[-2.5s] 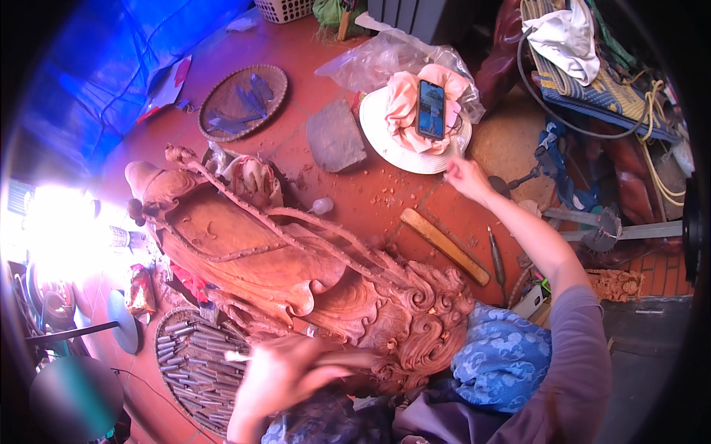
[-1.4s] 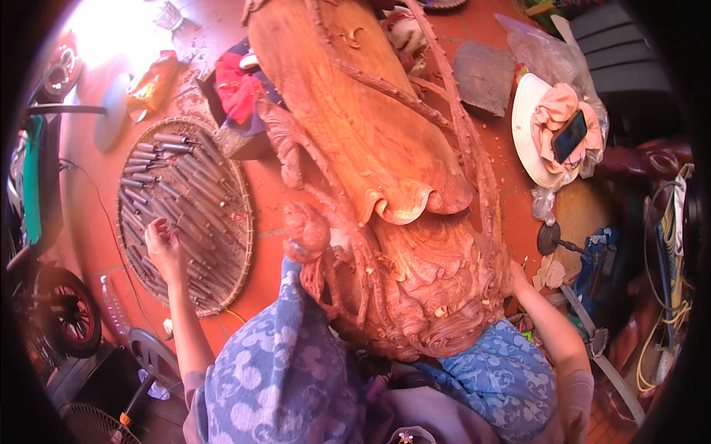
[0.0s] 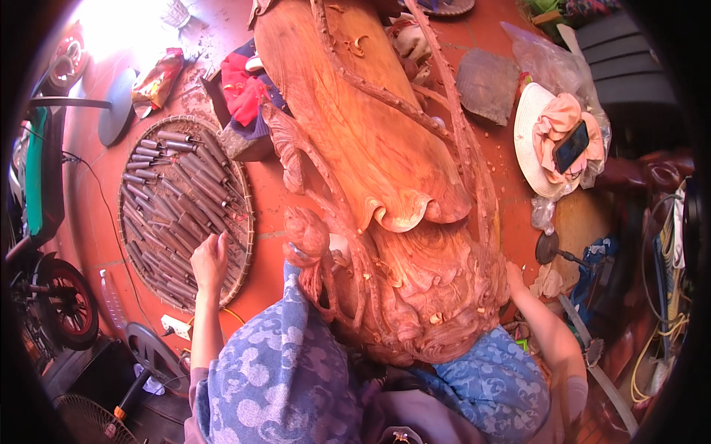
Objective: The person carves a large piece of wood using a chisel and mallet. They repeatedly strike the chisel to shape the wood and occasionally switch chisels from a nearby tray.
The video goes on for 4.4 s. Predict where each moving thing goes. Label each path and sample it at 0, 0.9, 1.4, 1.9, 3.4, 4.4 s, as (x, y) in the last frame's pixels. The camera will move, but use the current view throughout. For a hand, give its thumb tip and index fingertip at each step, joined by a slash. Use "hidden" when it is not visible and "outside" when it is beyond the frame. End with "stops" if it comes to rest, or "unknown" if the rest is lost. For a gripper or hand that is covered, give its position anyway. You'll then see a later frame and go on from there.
left hand: (223, 234)/(216, 249) (157, 255)/(163, 259) (179, 210)/(180, 207) (185, 194)/(173, 201) (143, 185)/(146, 189) (167, 281)/(169, 282)
right hand: (500, 266)/(500, 268) (512, 257)/(511, 257) (516, 262)/(516, 260) (497, 267)/(501, 270) (496, 267)/(498, 259) (499, 265)/(502, 258)

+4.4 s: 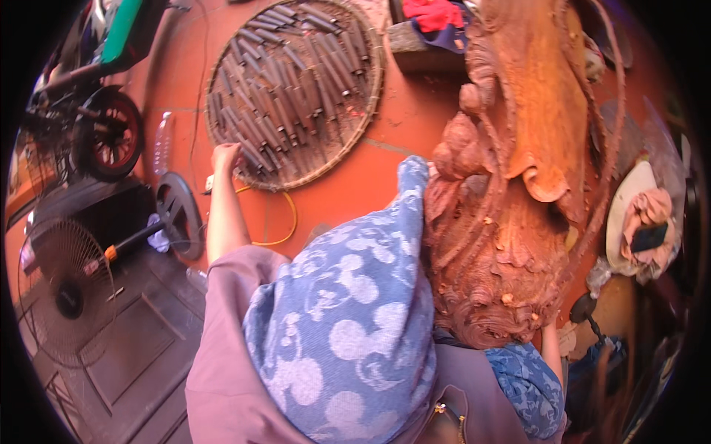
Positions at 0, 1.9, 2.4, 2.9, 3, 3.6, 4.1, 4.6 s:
wooden mallet: (565, 264) (565, 264) (565, 264) (565, 264) (565, 264) (565, 264) (565, 264) (567, 284)
wide flat chisel with wooden handle: hidden hidden hidden hidden hidden (278, 81) outside (560, 333)
left hand: (239, 144)/(239, 145) (249, 144)/(248, 140) (263, 115)/(264, 111) (298, 117)/(299, 114) (300, 119)/(304, 115) (298, 73)/(282, 77) outside (554, 364)/(567, 345)

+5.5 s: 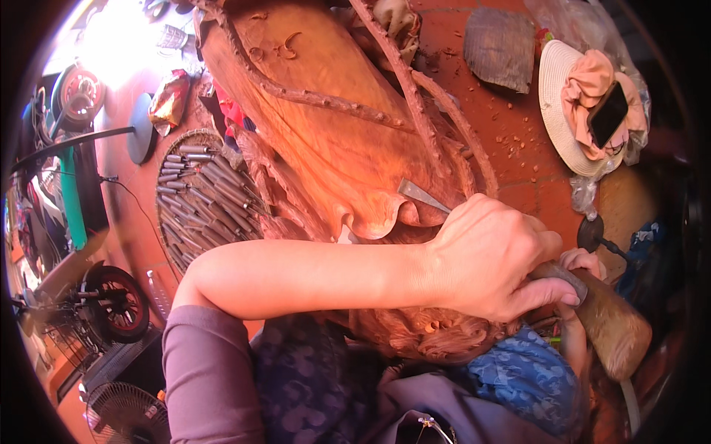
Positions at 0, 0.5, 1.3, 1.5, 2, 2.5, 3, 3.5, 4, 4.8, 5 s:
wooden mallet: (600, 311) (606, 301) (601, 278) (612, 311) (607, 310) (596, 301) (591, 291) (593, 303) (589, 287) (585, 325) (579, 321)
wide flat chisel with wooden handle: (489, 235) (495, 228) (487, 224) (491, 229) (491, 228) (486, 226) (481, 225) (477, 231) (487, 256) stops
left hand: (558, 304)/(531, 265) (569, 288)/(530, 256) (564, 286)/(526, 249) (567, 297)/(530, 258) (567, 291)/(528, 254) (564, 291)/(530, 250) (555, 296)/(532, 256) (544, 298)/(520, 255) (546, 329)/(524, 290) (555, 300)/(514, 281) (559, 297)/(517, 281)
right hand: (549, 304)/(570, 269) (537, 282)/(558, 264) (539, 283)/(564, 247) (547, 302)/(564, 267) (540, 286)/(559, 261) (534, 289)/(553, 261) (536, 288)/(553, 261) (533, 288)/(552, 263) (528, 276)/(551, 259) (523, 281)/(545, 274) (534, 286)/(551, 277)

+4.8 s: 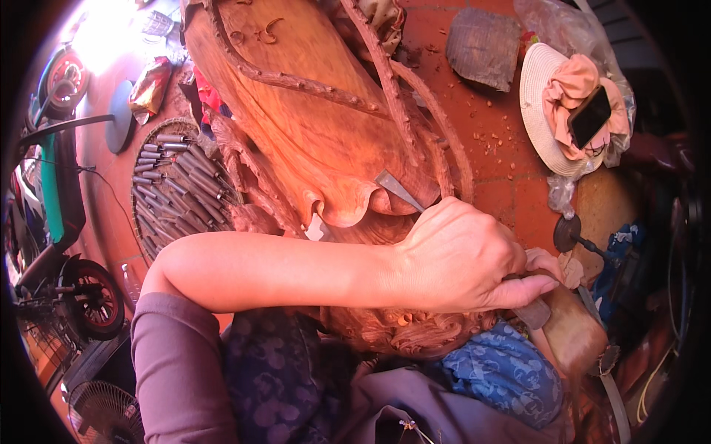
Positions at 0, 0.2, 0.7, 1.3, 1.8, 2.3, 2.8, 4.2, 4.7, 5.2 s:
wooden mallet: (564, 320) (558, 315) (557, 307) (572, 322) (558, 314) (563, 305) (569, 311) (529, 288) (556, 296) (566, 321)
wide flat chisel with wooden handle: (460, 245) (461, 245) (459, 235) (454, 237) (439, 228) (448, 242) (457, 237) (435, 225) (458, 249) (448, 237)
left hand: (534, 292)/(490, 273) (538, 289)/(493, 273) (534, 276)/(490, 260) (527, 285)/(483, 264) (518, 284)/(468, 253) (520, 306)/(487, 274) (541, 283)/(488, 266) (505, 281)/(455, 253) (519, 335)/(491, 286) (526, 272)/(482, 266)
right hand: (499, 275)/(522, 268) (511, 280)/(528, 272) (528, 250)/(540, 266) (527, 290)/(530, 281) (517, 264)/(524, 264) (515, 269)/(531, 267) (525, 273)/(534, 274) (517, 239)/(529, 242) (508, 253)/(535, 244) (518, 259)/(537, 259)

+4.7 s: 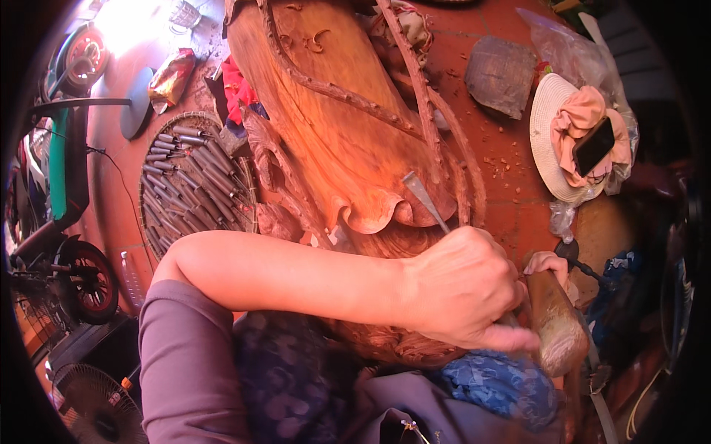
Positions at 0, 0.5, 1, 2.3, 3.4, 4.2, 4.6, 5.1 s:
wooden mallet: (552, 312) (561, 335) (547, 319) (542, 327) (550, 333) (549, 322) (544, 321) (534, 311)
wide flat chisel with wooden handle: (467, 261) (458, 249) (452, 251) (431, 248) (461, 251) (453, 248) (450, 248) (443, 243)
left hand: (520, 341)/(495, 296) (528, 283)/(488, 277) (519, 286)/(469, 276) (495, 298)/(447, 275) (528, 292)/(484, 277) (518, 287)/(470, 271) (507, 286)/(475, 268) (499, 281)/(467, 264)
right hand: (509, 270)/(535, 263) (518, 275)/(536, 276) (516, 272)/(530, 281) (515, 268)/(535, 272) (508, 278)/(530, 286) (507, 270)/(523, 270) (511, 270)/(530, 275) (514, 258)/(532, 265)

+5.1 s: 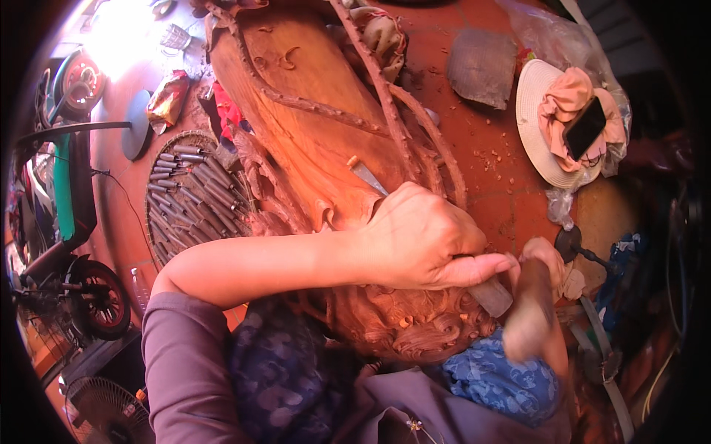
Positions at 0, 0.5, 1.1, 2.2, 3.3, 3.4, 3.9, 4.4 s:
wooden mallet: (533, 300) (544, 307) (556, 310) (558, 319) (574, 323) (553, 314) (546, 316) (535, 306)
wide flat chisel with wooden handle: (428, 235) (425, 280) (464, 255) (471, 251) (460, 245) (458, 243) (454, 239) (446, 235)
left hand: (486, 270)/(454, 255) (485, 354)/(458, 312) (533, 311)/(499, 290) (550, 277)/(499, 278) (533, 272)/(490, 270) (529, 271)/(486, 268) (527, 270)/(481, 265) (524, 268)/(476, 261)
right hand: (509, 247)/(528, 253) (505, 257)/(524, 256) (506, 274)/(530, 270) (522, 282)/(529, 275) (514, 273)/(528, 276) (515, 269)/(530, 269) (515, 265)/(526, 274) (507, 266)/(523, 265)

